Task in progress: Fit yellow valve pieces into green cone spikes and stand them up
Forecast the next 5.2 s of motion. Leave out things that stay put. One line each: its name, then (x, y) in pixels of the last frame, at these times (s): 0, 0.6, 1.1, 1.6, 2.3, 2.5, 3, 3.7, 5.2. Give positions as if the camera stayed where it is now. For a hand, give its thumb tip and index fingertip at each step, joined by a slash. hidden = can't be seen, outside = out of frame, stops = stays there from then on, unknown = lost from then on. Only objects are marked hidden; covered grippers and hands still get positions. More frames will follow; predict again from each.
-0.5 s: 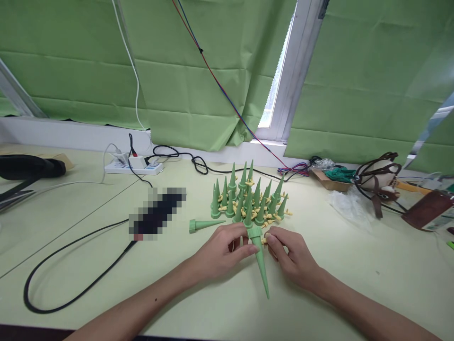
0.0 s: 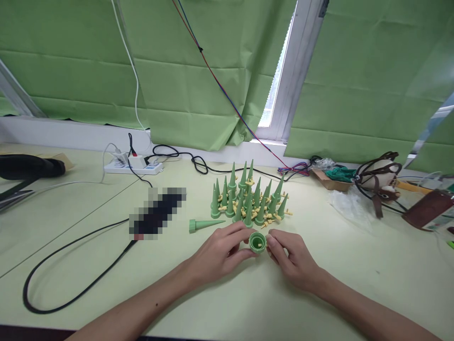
green cone spike: (258, 243) (258, 242) (255, 242) (253, 241) (254, 245) (257, 242) (262, 254) (259, 256) (255, 246)
left hand: (255, 251)/(260, 241) (248, 245)/(249, 239) (256, 237)/(240, 255) (258, 245)/(245, 255) (255, 254)/(260, 247) (253, 249)/(251, 243) (257, 242)/(252, 256) (259, 254)/(246, 254) (256, 237)/(242, 258)
right hand: (268, 238)/(278, 258) (270, 237)/(279, 257) (269, 238)/(270, 253) (266, 241)/(267, 255) (264, 240)/(277, 259) (267, 235)/(278, 254) (270, 236)/(272, 253) (268, 237)/(273, 255) (266, 240)/(264, 252)

